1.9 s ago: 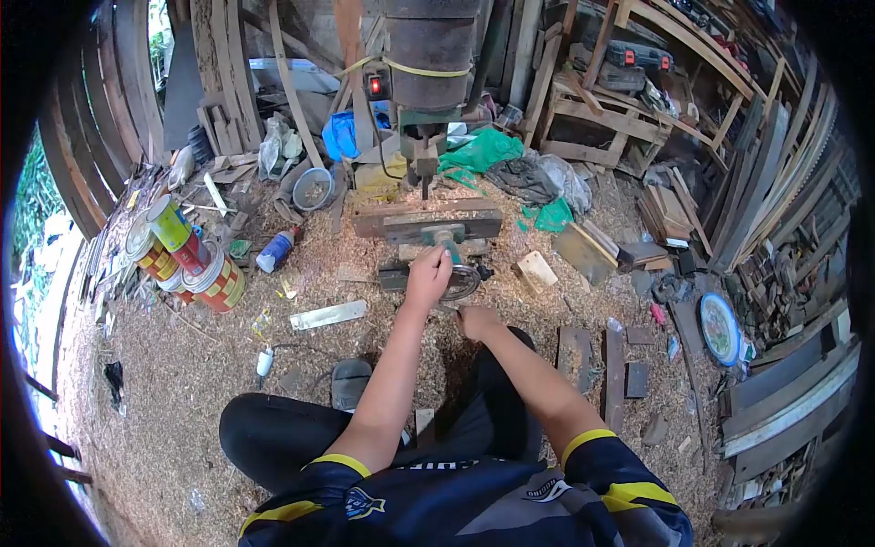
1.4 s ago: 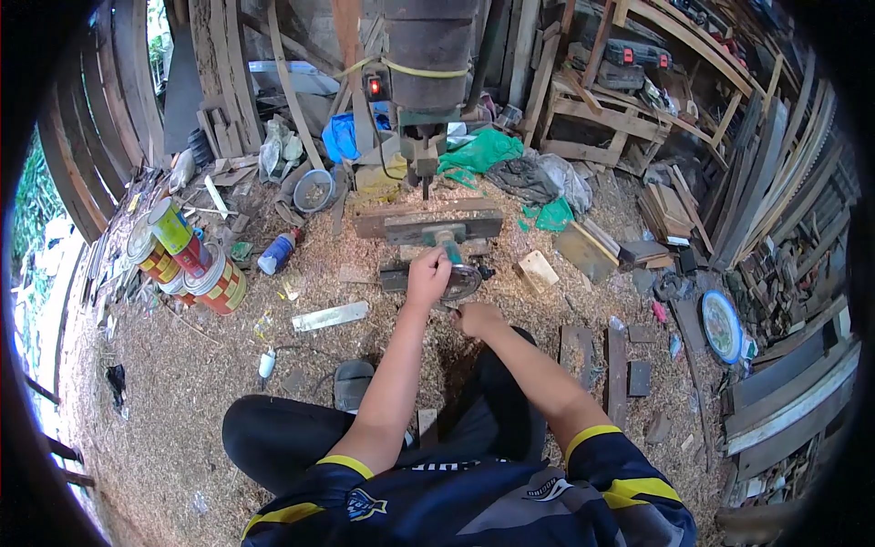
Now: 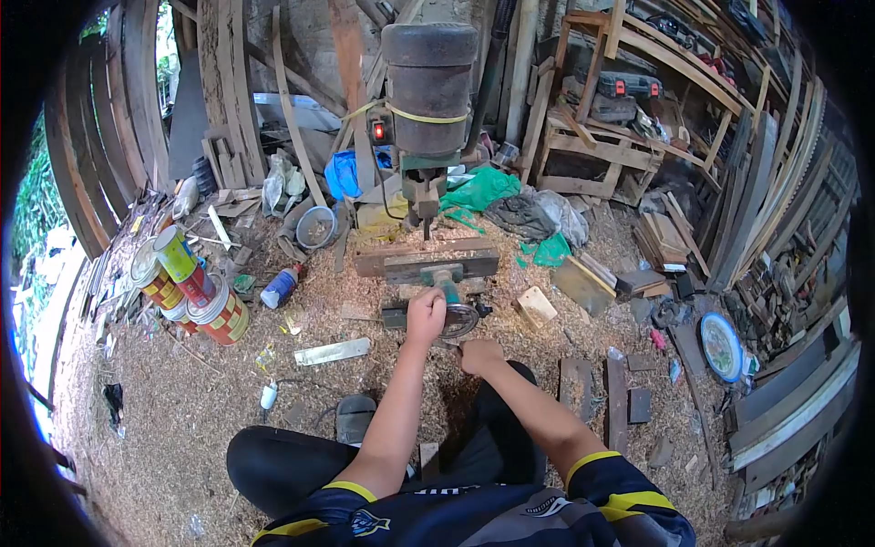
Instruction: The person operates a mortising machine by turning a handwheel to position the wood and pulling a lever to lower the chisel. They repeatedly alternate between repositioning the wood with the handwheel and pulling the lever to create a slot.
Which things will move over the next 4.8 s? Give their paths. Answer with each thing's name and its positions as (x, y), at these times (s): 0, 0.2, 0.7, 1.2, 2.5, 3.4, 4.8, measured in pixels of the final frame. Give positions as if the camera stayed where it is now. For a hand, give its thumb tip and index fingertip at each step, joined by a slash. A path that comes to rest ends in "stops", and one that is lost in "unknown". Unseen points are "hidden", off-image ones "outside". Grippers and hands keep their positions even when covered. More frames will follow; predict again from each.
long green feed lever with black grip: (489, 71) (489, 71) (489, 71) (486, 74) (504, 194) (498, 215) (498, 250)
short metal lever with black ball knob: (453, 345) (451, 346) (471, 350) stops
right hand: (457, 353)/(468, 354) (457, 353)/(469, 354) (505, 285)/(504, 285) outside/(512, 2) (546, 217)/(539, 235) (527, 280)/(526, 288) (483, 270)/(492, 290)

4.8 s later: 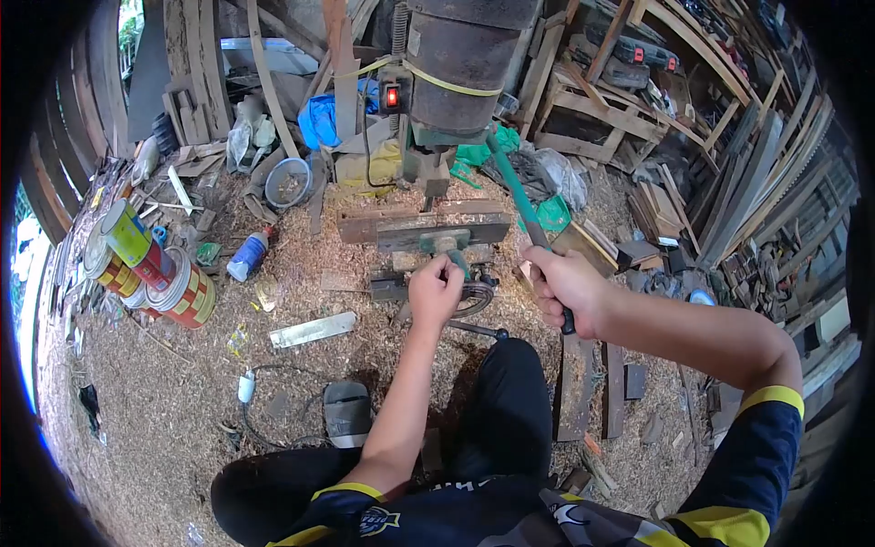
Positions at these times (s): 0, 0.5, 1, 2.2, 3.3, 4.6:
long green feed lever with black grip: (532, 223) (513, 230) (506, 212) (527, 29) stops
right hand: (524, 252)/(536, 278) (544, 253)/(516, 272) (515, 263)/(507, 272) (500, 260)/(497, 262) (484, 325)/(484, 323) (486, 324)/(495, 317)

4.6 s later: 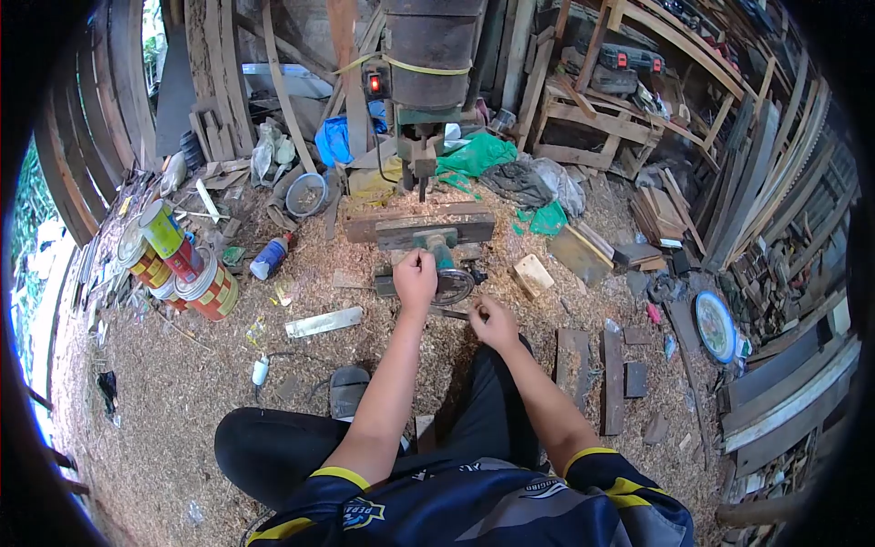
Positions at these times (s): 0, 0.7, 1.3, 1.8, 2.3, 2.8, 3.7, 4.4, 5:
long green feed lever with black grip: (485, 52) (485, 52) (489, 25) (489, 27) (491, 38) (502, 128) (509, 115) (506, 138) (505, 148)
right hand: (472, 311)/(480, 305) (501, 271)/(498, 273) outside outside outside (571, 125)/(554, 147) (581, 68)/(566, 121) (568, 124)/(559, 175) (562, 159)/(554, 195)

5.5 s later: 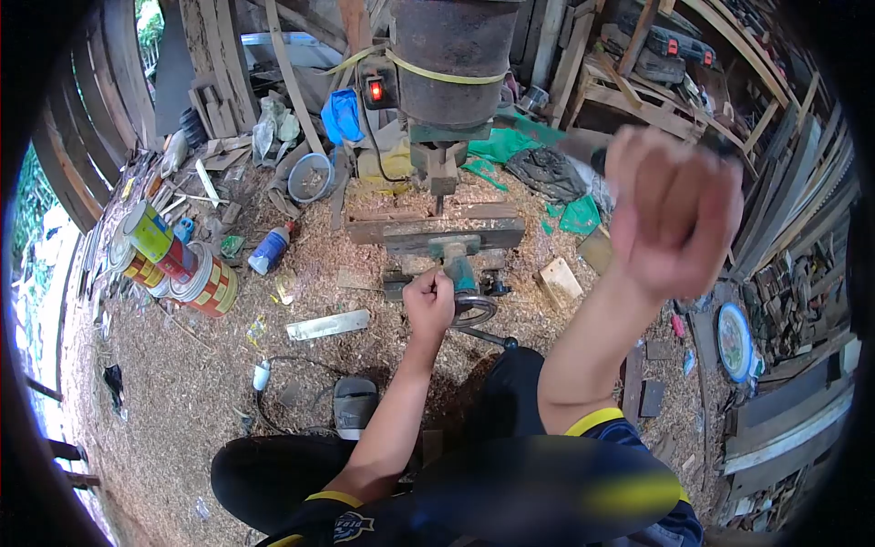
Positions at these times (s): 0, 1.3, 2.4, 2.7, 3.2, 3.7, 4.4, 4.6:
long green feed lever with black grip: (574, 145) (571, 173) (553, 197) (543, 200) (528, 215) (528, 233) (531, 231) (571, 176)
right hand: (728, 192)/(668, 238) (696, 265)/(646, 287) (593, 368)/(578, 350) (577, 369)/(568, 354) (561, 368)/(537, 370) (515, 303)/(519, 298) (525, 295)/(531, 271) (622, 193)/(583, 178)

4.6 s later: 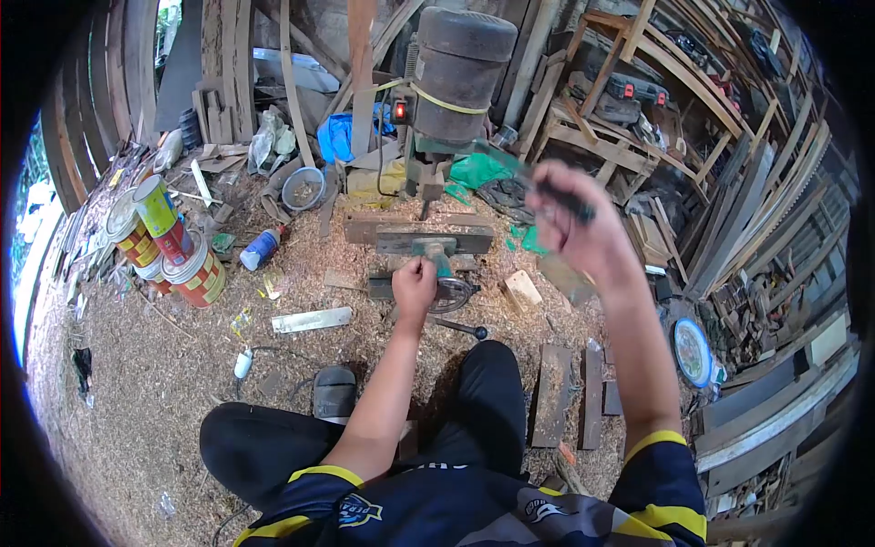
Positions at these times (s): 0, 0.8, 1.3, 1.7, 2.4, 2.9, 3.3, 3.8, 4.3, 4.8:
long green feed lever with black grip: (530, 175) (511, 67) (511, 67) (511, 67) (511, 67) (511, 67) (511, 67) (511, 67) (524, 53) (526, 165)
short metal lever with black ball knob: (458, 327) (454, 325) (444, 322) (440, 319) (439, 320) (437, 321) (457, 324) stops
right hand: (559, 169)/(536, 165) (467, 305)/(470, 304) (452, 324)/(460, 329) (451, 322)/(460, 327) (447, 322)/(460, 327) (448, 322)/(461, 328) (477, 297)/(481, 295) (544, 23)/(543, 30) outside (588, 184)/(570, 200)

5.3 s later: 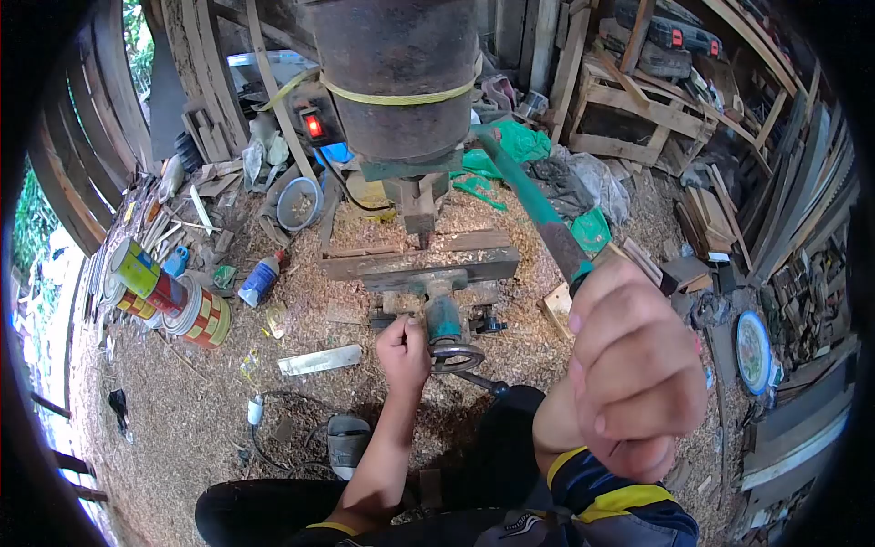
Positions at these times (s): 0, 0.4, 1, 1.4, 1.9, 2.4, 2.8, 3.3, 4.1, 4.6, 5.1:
long green feed lever with black grip: (554, 235) (540, 250) (521, 256) (508, 256) (513, 280) (527, 272) (513, 277) (511, 271) (558, 109) (508, 3) (508, 3)
short metal lever with black ball knob: (480, 382) (480, 382) (480, 382) (480, 382) (480, 382) (480, 382) (480, 382) (480, 382) (480, 382) (480, 382) (453, 383)
left hand: (410, 317)/(414, 343) (410, 319)/(413, 341) (412, 318)/(410, 344) (412, 319)/(408, 346) (410, 321)/(412, 343) (412, 319)/(415, 334) (417, 317)/(417, 333) (419, 314)/(413, 339) (413, 320)/(418, 322) (411, 319)/(417, 321) (408, 321)/(413, 335)
right hand: (640, 470)/(597, 415) (586, 464)/(569, 433) (538, 430)/(547, 423) (521, 412)/(524, 413) (543, 437)/(521, 439) (507, 368)/(507, 364) (491, 354)/(505, 380) (509, 331)/(512, 344) (746, 121)/(611, 107) (500, 336)/(497, 337) (471, 384)/(482, 377)

